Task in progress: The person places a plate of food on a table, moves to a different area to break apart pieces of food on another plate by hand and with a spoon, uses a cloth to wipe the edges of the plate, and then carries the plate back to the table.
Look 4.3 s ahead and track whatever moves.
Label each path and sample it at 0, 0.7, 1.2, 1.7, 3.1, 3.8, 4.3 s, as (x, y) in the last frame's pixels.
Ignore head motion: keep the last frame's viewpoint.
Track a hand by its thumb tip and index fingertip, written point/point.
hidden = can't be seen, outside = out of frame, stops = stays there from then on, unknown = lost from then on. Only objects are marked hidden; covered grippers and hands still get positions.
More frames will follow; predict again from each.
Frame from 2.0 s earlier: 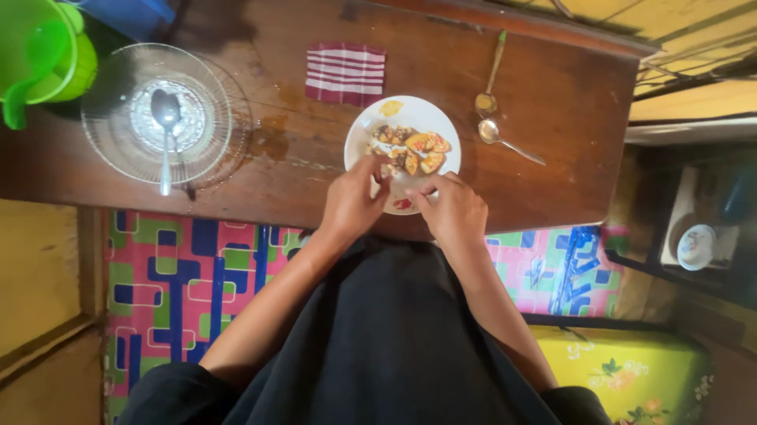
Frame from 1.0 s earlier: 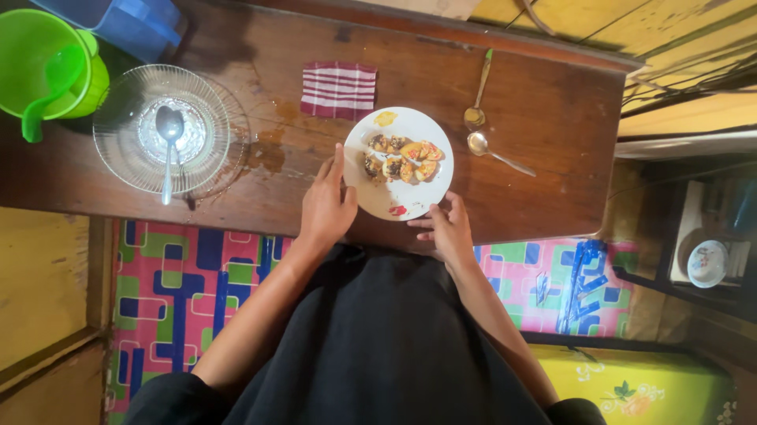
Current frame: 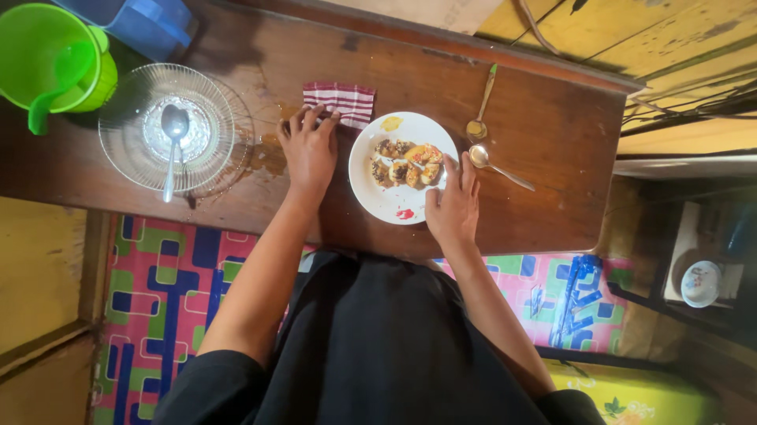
maroon and white striped cloth: (339, 104) (329, 115) (418, 130) (440, 59) (453, 141) (458, 151) (455, 137)
left hand: (330, 131)/(335, 114) (306, 112)/(304, 102) (401, 130)/(405, 114) (396, 79)/(400, 49) (355, 173)/(353, 162) (368, 131)/(363, 132) (365, 134)/(360, 137)
right hand: (436, 190)/(448, 156) (449, 192)/(462, 202) (437, 133)/(434, 111) (459, 89)/(459, 81) (463, 170)/(449, 155) (462, 181)/(450, 166) (461, 173)/(449, 150)

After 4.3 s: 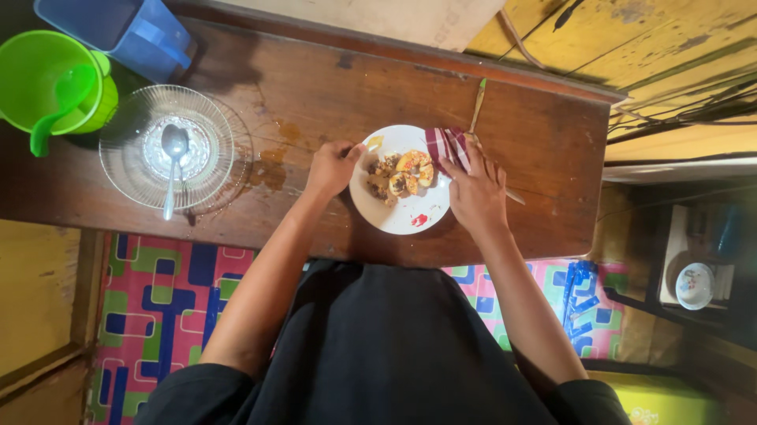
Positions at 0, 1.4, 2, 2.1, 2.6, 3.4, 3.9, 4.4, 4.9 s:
white plate of food pieces: (403, 179) (409, 174) (410, 173) (410, 174) (410, 172) (408, 162) stops
maroon and white striped cloth: (448, 148) (438, 204) (445, 193) (441, 199) (444, 191) (449, 160) stops
left hand: (361, 146)/(356, 150) (359, 172)/(362, 178) (363, 186)/(366, 189) (364, 188)/(365, 188) (368, 200)/(365, 188) (373, 167)/(370, 156) (384, 169)/(380, 162) (386, 171)/(379, 166) (380, 169)/(375, 164)
right hand: (456, 182)/(443, 160) (423, 245)/(428, 212) (434, 229)/(440, 200) (427, 237)/(436, 207) (441, 220)/(450, 189) (457, 187)/(455, 156) stops

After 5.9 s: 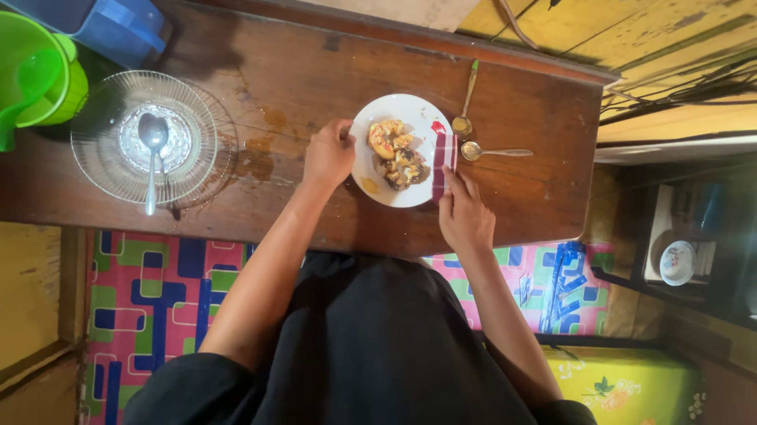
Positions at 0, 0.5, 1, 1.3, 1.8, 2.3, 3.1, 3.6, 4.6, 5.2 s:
maroon and white striped cloth: (445, 163) (437, 184) (434, 190) (432, 190) (422, 193) (421, 194) (429, 192) (424, 194) (437, 185) (426, 185)
left hand: (352, 136)/(350, 123) (351, 158)/(348, 149) (353, 172)/(349, 161) (360, 179)/(358, 169) (370, 187)/(367, 177) (376, 193)/(371, 185) (358, 137)/(357, 132) (353, 169)/(351, 162) (351, 146)/(353, 126) (341, 163)/(337, 148)
right hand: (448, 193)/(445, 167) (430, 222)/(435, 192) (427, 231)/(432, 196) (424, 230)/(432, 196) (411, 229)/(417, 196) (408, 231)/(416, 197) (421, 227)/(431, 192) (407, 238)/(418, 199) (428, 222)/(437, 183) (416, 228)/(420, 187)

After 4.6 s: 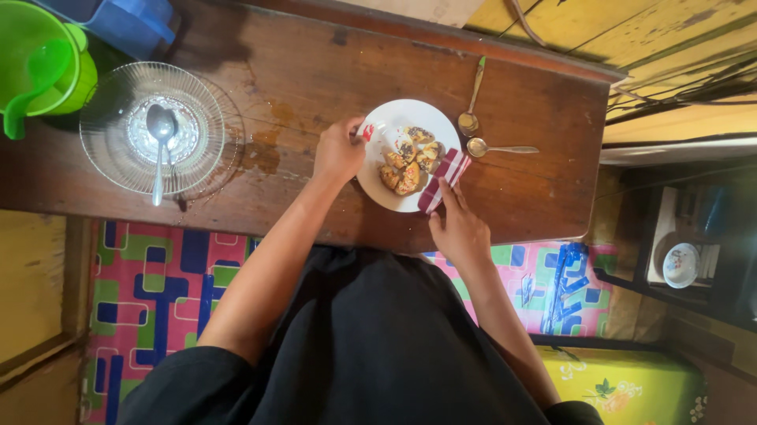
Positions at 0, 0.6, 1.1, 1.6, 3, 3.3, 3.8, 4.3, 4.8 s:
white plate of food pieces: (407, 155) (396, 147) (390, 146) (390, 146) (398, 132) stops
maroon and white striped cloth: (444, 178) (433, 178) (433, 175) (417, 189) (448, 161) (420, 171) (420, 167) (429, 159) (432, 167)
left hand: (359, 138)/(361, 118) (349, 154)/(344, 139) (363, 181)/(349, 167) (364, 182)/(351, 164) (351, 147)/(362, 149) (353, 149)/(367, 150) (359, 158)/(373, 153) (367, 166)/(377, 160) (367, 165)/(375, 164)
right hand: (434, 215)/(444, 177) (422, 221)/(427, 179) (422, 217)/(434, 177) (410, 226)/(418, 187) (440, 205)/(450, 160) (412, 222)/(408, 176) (408, 219)/(405, 173) (414, 207)/(415, 162) (417, 219)/(425, 172)

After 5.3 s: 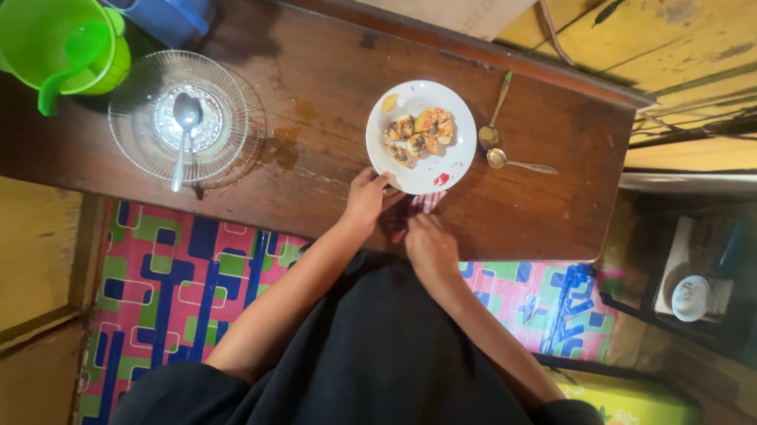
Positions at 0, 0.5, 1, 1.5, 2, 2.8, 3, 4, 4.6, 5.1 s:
white plate of food pieces: (421, 137) (421, 137) (421, 137) (421, 137) (421, 139) (421, 141) (419, 152) (587, 366) outside outside
maroon and white striped cloth: (423, 204) (394, 239) (327, 147) (319, 117) (319, 117) (319, 117) (319, 117) (319, 117) hidden hidden
left hand: (387, 173)/(391, 170) (393, 238)/(396, 220) (331, 148)/(331, 157) (372, 155)/(356, 128) (381, 156)/(359, 123) (379, 157)/(367, 121) (379, 159)/(377, 131) (538, 336)/(544, 310) outside/(647, 410) outside/(756, 423)
right hand: (412, 229)/(412, 230) (401, 239)/(391, 234) (391, 231)/(390, 226) (473, 188)/(485, 165) (459, 178)/(481, 150) (455, 177)/(471, 153) (447, 190)/(458, 176) (587, 413)/(590, 401) outside outside

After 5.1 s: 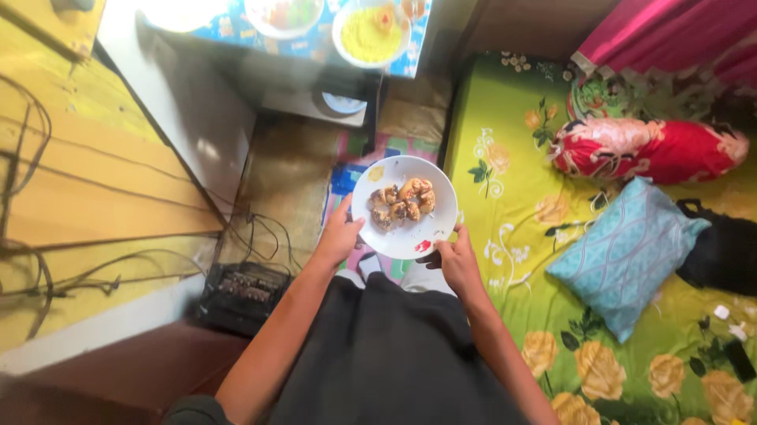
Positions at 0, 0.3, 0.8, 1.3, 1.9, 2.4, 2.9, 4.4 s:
white plate of food pieces: (405, 207) (382, 153) (350, 32) outside outside outside stops
left hand: (361, 227)/(355, 202) (342, 170)/(339, 149) (317, 57)/(309, 52) outside outside outside outside outside
right hand: (439, 242)/(443, 228) (417, 177)/(420, 167) (386, 43)/(389, 33) outside outside outside outside outside

